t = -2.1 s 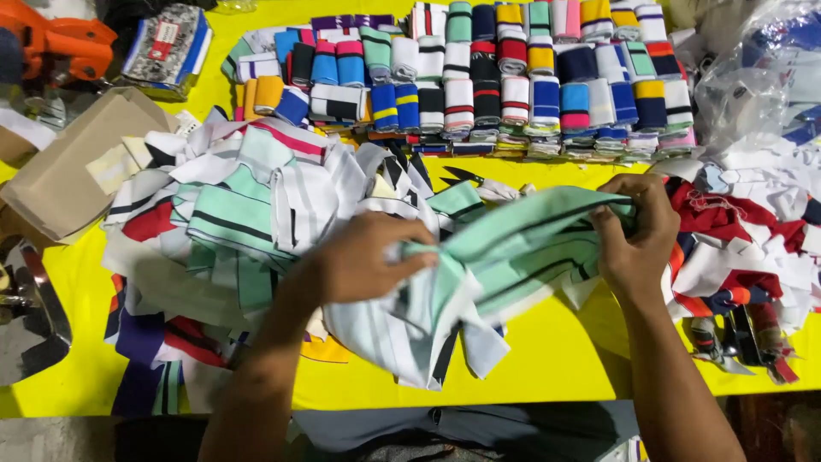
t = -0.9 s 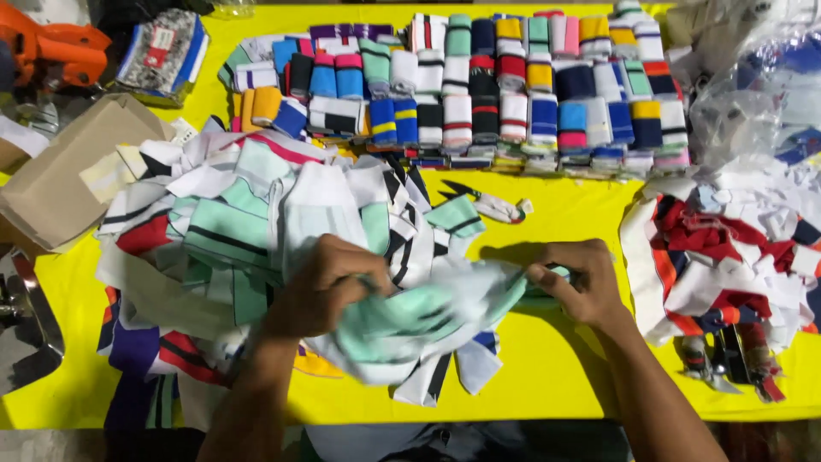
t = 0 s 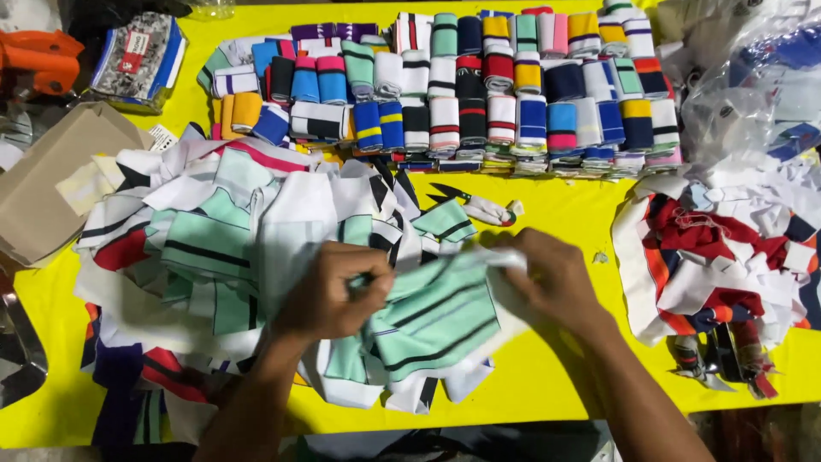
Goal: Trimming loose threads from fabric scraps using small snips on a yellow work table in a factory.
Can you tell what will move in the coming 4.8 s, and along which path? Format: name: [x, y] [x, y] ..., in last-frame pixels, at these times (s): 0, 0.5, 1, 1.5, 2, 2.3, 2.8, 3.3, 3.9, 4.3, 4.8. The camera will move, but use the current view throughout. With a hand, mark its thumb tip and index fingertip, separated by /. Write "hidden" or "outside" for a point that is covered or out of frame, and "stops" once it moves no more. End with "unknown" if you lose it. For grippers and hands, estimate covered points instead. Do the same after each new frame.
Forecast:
mint green striped fabric piece: [430, 314] [439, 312] [445, 317] [448, 317] [452, 310] [448, 312] [446, 327] [453, 334] [450, 326] [452, 308] [456, 314]
small thread snips with white-wrapped handle: [475, 205] [475, 205] [475, 205] [475, 205] [479, 212] [480, 215] [514, 224] [519, 246] [537, 241] [554, 225] [560, 222]
left hand: [397, 282]/[374, 304] [410, 265]/[413, 276] [437, 278]/[414, 291] [445, 250]/[425, 262] [460, 281]/[462, 265] [454, 281]/[442, 250] [438, 262]/[445, 242] [461, 296]/[464, 261] [433, 273]/[466, 281] [450, 271]/[461, 265] [458, 268]/[470, 261]
right hand: [500, 259]/[490, 249] [544, 253]/[533, 254] [571, 301]/[568, 305] [488, 229]/[496, 222] [480, 238]/[484, 200] [480, 242]/[486, 207] [508, 242]/[510, 205] [501, 250]/[477, 212] [503, 262]/[509, 254] [516, 235]/[518, 212] [529, 228]/[527, 212]

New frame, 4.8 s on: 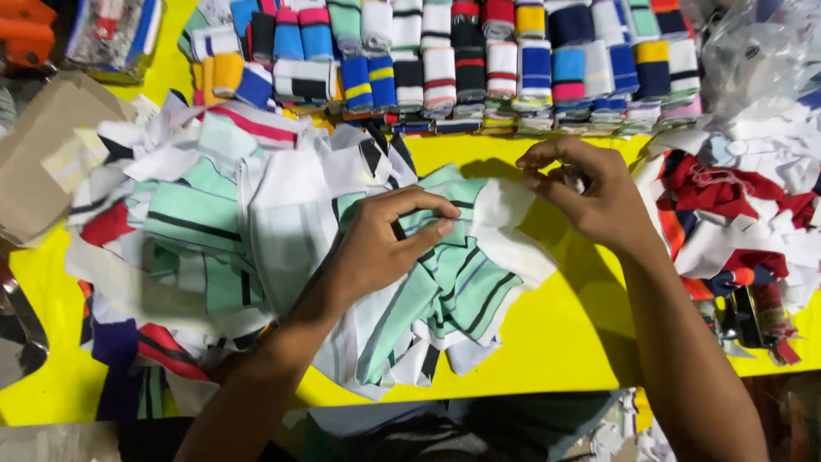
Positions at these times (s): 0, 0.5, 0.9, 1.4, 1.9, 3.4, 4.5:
small thread snips with white-wrapped handle: [564, 177] [489, 212] [481, 217] [489, 222] [491, 221] stops
right hand: [529, 181]/[526, 162] [485, 226]/[468, 220] [481, 228]/[466, 222] [485, 232]/[470, 221] [487, 234]/[468, 220] [491, 235]/[471, 222] [484, 231]/[468, 222]

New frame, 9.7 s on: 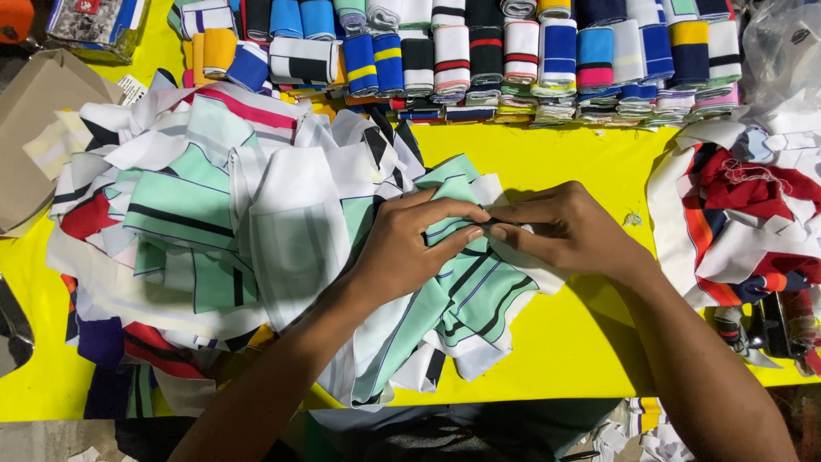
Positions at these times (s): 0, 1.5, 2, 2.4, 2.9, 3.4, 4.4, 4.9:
mint green striped fabric piece: [459, 280] [457, 282] [458, 282] [471, 289] [459, 264] [442, 252] [478, 266] [445, 286]
small thread snips with white-wrapped handle: [516, 225] [516, 225] [517, 223] [542, 216] [616, 191] [631, 185] [554, 229] [555, 213]
left hand: [476, 227]/[487, 216] [477, 228]/[487, 213] [478, 228]/[487, 212] [482, 242]/[497, 232] [440, 226]/[445, 217] [371, 185]/[379, 179] [484, 254]/[497, 182] [476, 261]/[447, 247]
right hand: [495, 232]/[474, 218] [496, 231]/[475, 219] [502, 230]/[481, 220] [496, 238]/[475, 195] [563, 215]/[577, 201] [575, 207]/[585, 206] [511, 263]/[517, 251] [510, 242]/[517, 237]

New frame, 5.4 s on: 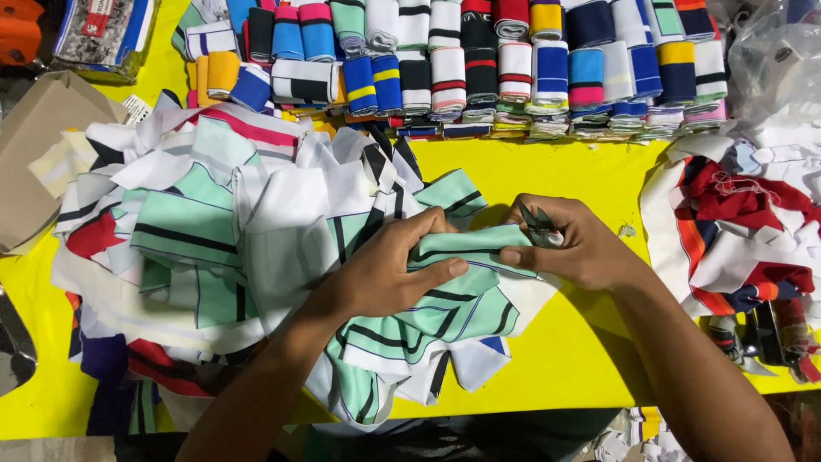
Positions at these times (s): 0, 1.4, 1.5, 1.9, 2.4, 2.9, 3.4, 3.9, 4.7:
small thread snips with white-wrapped handle: [541, 228] [544, 203] [544, 201] [543, 196] [554, 190] [551, 209] [508, 239] [513, 235] [507, 232]
left hand: [465, 256]/[441, 257] [466, 250]/[481, 257] [474, 250]/[482, 247] [459, 249]/[477, 252] [471, 256]/[479, 240] [466, 253]/[475, 247] [459, 249]/[470, 236] [464, 240]/[471, 225] [466, 239]/[473, 222]
right hand: [504, 254]/[512, 247] [507, 221]/[508, 215] [506, 219]/[507, 212] [506, 214]/[504, 205] [515, 206]/[515, 194] [517, 216]/[519, 177] [500, 257]/[480, 233] [510, 253]/[489, 229] [506, 242]/[489, 229]

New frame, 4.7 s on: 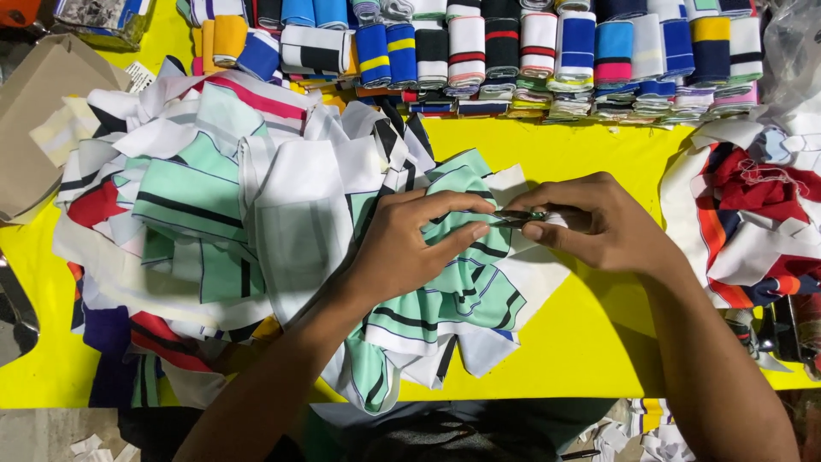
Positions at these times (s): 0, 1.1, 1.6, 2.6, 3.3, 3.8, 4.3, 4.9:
right hand: [524, 228]/[506, 213] [519, 226]/[493, 210] [518, 224]/[492, 208] [518, 223]/[490, 205] stops

